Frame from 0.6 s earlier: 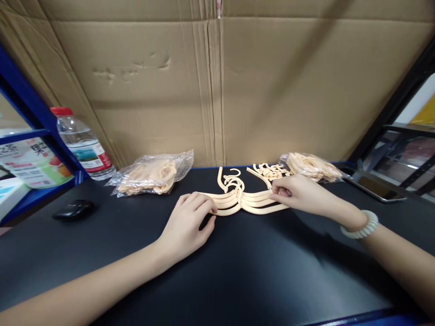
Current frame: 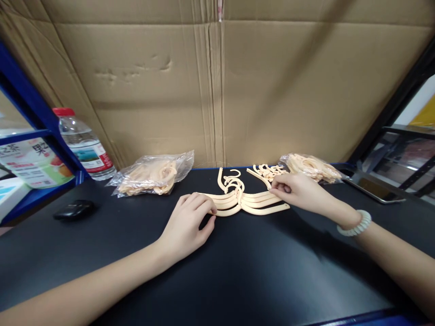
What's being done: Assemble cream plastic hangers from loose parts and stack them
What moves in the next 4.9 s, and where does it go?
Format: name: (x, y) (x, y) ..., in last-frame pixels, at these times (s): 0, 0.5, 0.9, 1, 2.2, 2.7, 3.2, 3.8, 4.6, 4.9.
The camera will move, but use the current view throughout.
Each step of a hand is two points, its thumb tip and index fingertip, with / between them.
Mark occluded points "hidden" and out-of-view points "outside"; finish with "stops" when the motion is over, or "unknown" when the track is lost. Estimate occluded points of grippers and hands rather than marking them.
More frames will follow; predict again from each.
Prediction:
cream hanger arm: (220, 181) (220, 181) (220, 181) (220, 181) (220, 181) (221, 176) (216, 165) (223, 211) (217, 219) (220, 221)
cream hanger hook: (237, 173) (237, 173) (237, 173) (237, 173) (237, 173) (235, 172) (246, 151) (252, 184) (257, 193) (254, 197)
left hand: (210, 215)/(215, 218) (211, 214)/(215, 217) (211, 215)/(215, 218) (211, 216)/(215, 218) (211, 205)/(214, 203) (224, 176)/(220, 173) (217, 171)/(218, 162) (234, 209)/(229, 209) (236, 219)/(231, 220) (237, 222)/(235, 224)
right hand: (272, 189)/(277, 194) (274, 188)/(276, 193) (272, 195)/(274, 196) (272, 202)/(274, 199) (268, 187)/(265, 191) (237, 174)/(233, 176) (249, 152)/(246, 154) (253, 203)/(254, 183) (250, 212)/(246, 213) (249, 217)/(249, 219)

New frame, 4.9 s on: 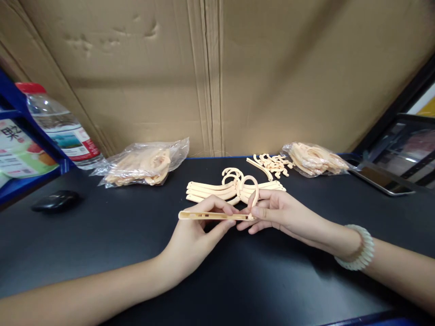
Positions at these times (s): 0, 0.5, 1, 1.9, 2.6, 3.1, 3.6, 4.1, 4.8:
cream hanger arm: (214, 216) (216, 215) (216, 212) (203, 204) (201, 202) (206, 207) (199, 219) (200, 218) (205, 214)
cream hanger hook: (256, 189) (256, 190) (259, 189) (240, 184) (237, 181) (237, 193) (227, 216) (228, 220) (233, 208)
cream hanger arm: (262, 168) (262, 168) (262, 168) (262, 167) (262, 163) (250, 167) (265, 185) (263, 190) (261, 195)
left hand: (235, 218)/(232, 219) (239, 222)/(237, 222) (238, 222)/(237, 220) (241, 215)/(239, 211) (239, 214)/(233, 210) (244, 223)/(235, 218) (247, 227)/(241, 226) (250, 230)/(244, 227) (247, 233)/(235, 231)
right hand: (249, 212)/(248, 214) (246, 214)/(252, 213) (246, 214)/(252, 213) (277, 170)/(266, 173) (278, 161)/(272, 156) (257, 196)/(254, 185) (248, 211)/(245, 209) (246, 216)/(248, 221) (244, 231)/(243, 226)

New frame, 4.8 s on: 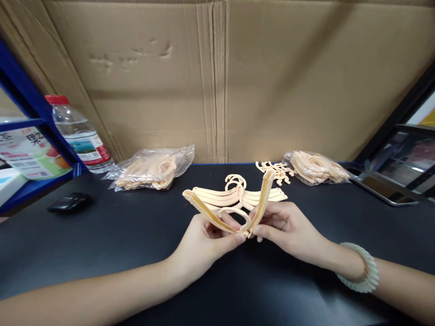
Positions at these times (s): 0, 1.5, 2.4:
cream hanger hook: (239, 212) (246, 189) (241, 190)
cream hanger arm: (263, 201) (268, 218) (270, 220)
left hand: (250, 236)/(239, 235) (206, 207)/(205, 203) (207, 214)/(205, 220)
right hand: (247, 234)/(247, 229) (283, 216)/(284, 217) (293, 213)/(287, 216)

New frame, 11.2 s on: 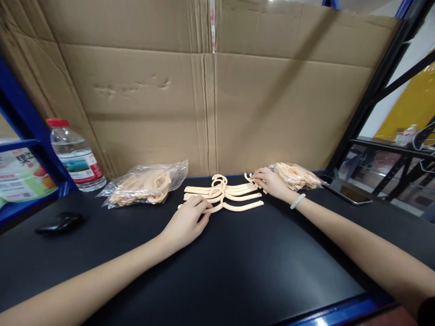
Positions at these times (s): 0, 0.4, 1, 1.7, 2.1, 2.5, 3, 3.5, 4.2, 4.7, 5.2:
cream hanger arm: (205, 211) (204, 209) (206, 198) (202, 197) (202, 200) (202, 200) (202, 201) (201, 201) (202, 208) (207, 224) (206, 220)
cream hanger hook: (222, 186) (222, 183) (219, 168) (214, 171) (216, 173) (217, 175) (216, 177) (215, 169) (222, 177) (228, 201) (229, 198)
cream hanger arm: (243, 207) (245, 205) (240, 201) (239, 196) (239, 200) (239, 201) (239, 200) (239, 199) (243, 207) (248, 222) (248, 218)
small cream hanger end clip: (254, 177) (269, 167) (255, 171) (266, 178) (261, 183) (260, 184) (259, 184) (261, 181) (272, 199) (279, 213) (279, 212)
left hand: (208, 211)/(213, 213) (207, 210)/(210, 209) (210, 202)/(210, 196) (207, 201)/(208, 198) (208, 203)/(209, 199) (208, 203)/(208, 200) (208, 204)/(208, 200) (208, 203)/(208, 200) (203, 211)/(208, 208) (206, 227)/(209, 229) (208, 220)/(209, 221)
right hand: (253, 178)/(249, 181) (273, 160)/(267, 159) (264, 181)/(264, 183) (259, 189)/(259, 190) (258, 194)/(261, 198) (257, 195)/(260, 198) (255, 194)/(261, 199) (253, 194)/(260, 196) (274, 195)/(274, 195) (280, 215)/(283, 212) (280, 209)/(283, 209)

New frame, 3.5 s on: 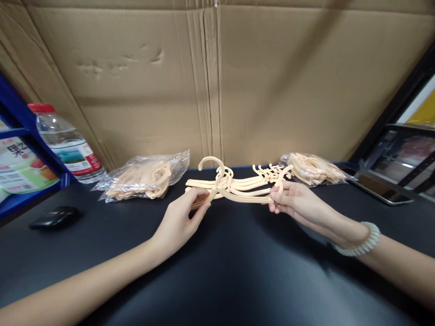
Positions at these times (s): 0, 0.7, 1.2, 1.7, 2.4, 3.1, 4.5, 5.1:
cream plastic hanger: (229, 189) (229, 189) (229, 189) (229, 189) (231, 191) (229, 189) (228, 170) (223, 171)
cream hanger arm: (200, 203) (200, 213) (207, 232) (207, 226) stops
cream hanger hook: (217, 162) (226, 173) (233, 203) stops
cream hanger arm: (247, 199) (253, 209) (258, 227) (259, 222) stops
small cream hanger end clip: (281, 181) (294, 203) (300, 220) (299, 217) (305, 221) stops
small cream hanger end clip: hidden hidden hidden hidden hidden hidden (286, 169) (276, 163)
left hand: (209, 203)/(210, 199) (203, 213)/(209, 210) (206, 232)/(211, 234) (209, 224)/(211, 224) (213, 221)/(214, 196) (202, 194)/(207, 186) (197, 194)/(193, 195) (193, 194)/(188, 194)
right hand: (266, 194)/(274, 196) (294, 196)/(292, 194) (299, 218)/(302, 215) (299, 212)/(302, 211) (273, 210)/(259, 196) (276, 189)/(264, 176) (291, 167)/(283, 170) (282, 177)/(282, 175)

